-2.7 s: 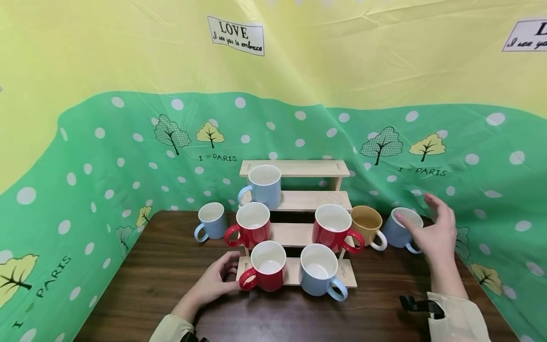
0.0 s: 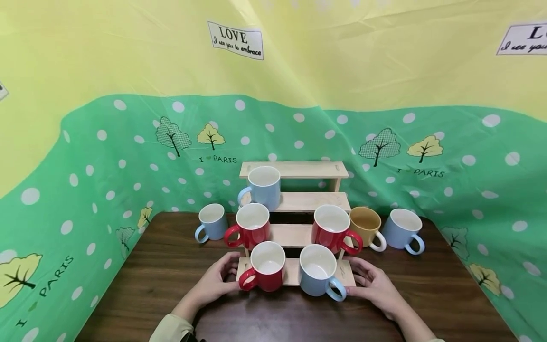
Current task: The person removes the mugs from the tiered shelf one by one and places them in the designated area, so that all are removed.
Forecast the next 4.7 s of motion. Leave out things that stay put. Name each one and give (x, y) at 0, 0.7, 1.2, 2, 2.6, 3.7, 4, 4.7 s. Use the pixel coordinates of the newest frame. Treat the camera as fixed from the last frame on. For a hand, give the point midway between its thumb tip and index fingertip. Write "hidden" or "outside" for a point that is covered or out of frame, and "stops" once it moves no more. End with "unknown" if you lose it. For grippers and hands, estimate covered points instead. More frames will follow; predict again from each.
left hand: (251, 271) (250, 272) (231, 261) (226, 178) (251, 173) (273, 180) stops

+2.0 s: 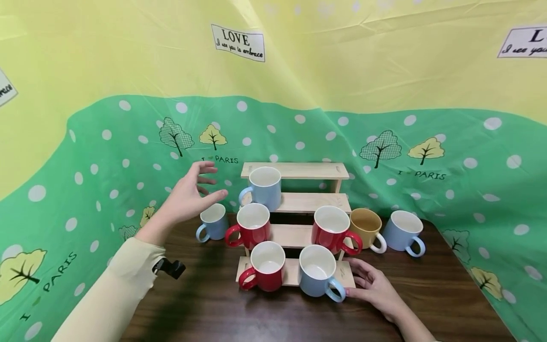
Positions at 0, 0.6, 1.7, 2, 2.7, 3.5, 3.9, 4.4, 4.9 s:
light blue mug: (266, 188) (266, 188) (265, 188) (266, 188) (266, 188) (263, 181) (258, 172) (254, 170) (234, 167)
left hand: (227, 178) (252, 174) (274, 180) (275, 180) (276, 181) (272, 173) (268, 162) (262, 161) (242, 158)

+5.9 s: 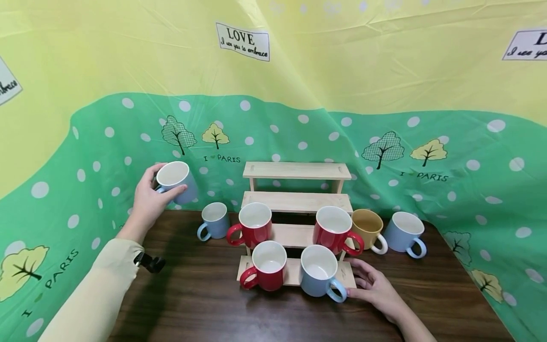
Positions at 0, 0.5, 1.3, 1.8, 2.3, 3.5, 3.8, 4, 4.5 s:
light blue mug: (178, 182) (175, 196) (178, 211) (183, 216) stops
left hand: (182, 175) (179, 189) (182, 205) (188, 211) (187, 213) (177, 201) (177, 193) (180, 189) (200, 189)

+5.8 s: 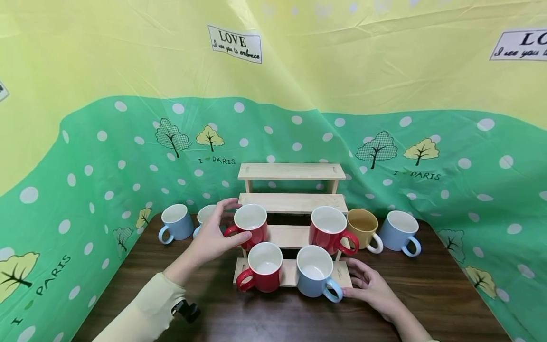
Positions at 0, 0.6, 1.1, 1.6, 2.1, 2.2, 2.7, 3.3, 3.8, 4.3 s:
red mug: (251, 226) (251, 227) (251, 226) (251, 227) (250, 226) (249, 224) (241, 216) (219, 211) (201, 220) (198, 236)
left hand: (251, 217) (258, 219) (261, 220) (260, 220) (259, 218) (258, 217) (249, 210) (226, 205) (207, 214) (204, 232)

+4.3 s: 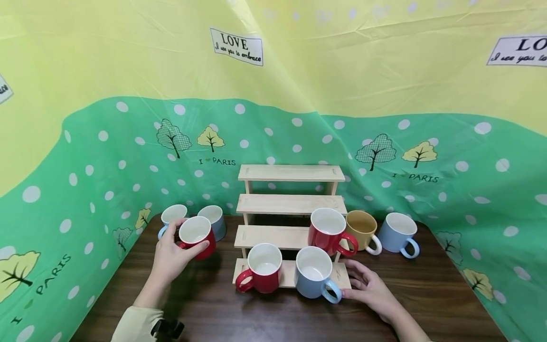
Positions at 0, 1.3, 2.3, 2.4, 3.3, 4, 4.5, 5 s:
red mug: (197, 237) (200, 247) stops
left hand: (204, 232) (206, 243) (205, 244) (205, 244) (202, 239) (231, 244) (245, 259) (248, 268)

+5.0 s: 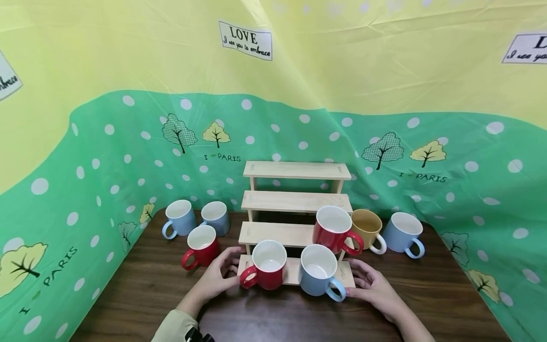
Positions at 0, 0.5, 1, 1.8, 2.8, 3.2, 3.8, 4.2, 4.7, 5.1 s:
red mug: (332, 228) (332, 228) (332, 228) (332, 228) (333, 228) (340, 227) (358, 225) (370, 230) (385, 240) (391, 245)
right hand: (354, 272) (357, 271) (374, 245) (355, 219) (343, 221) (351, 220) (371, 217) (382, 222) (397, 232) (406, 238)

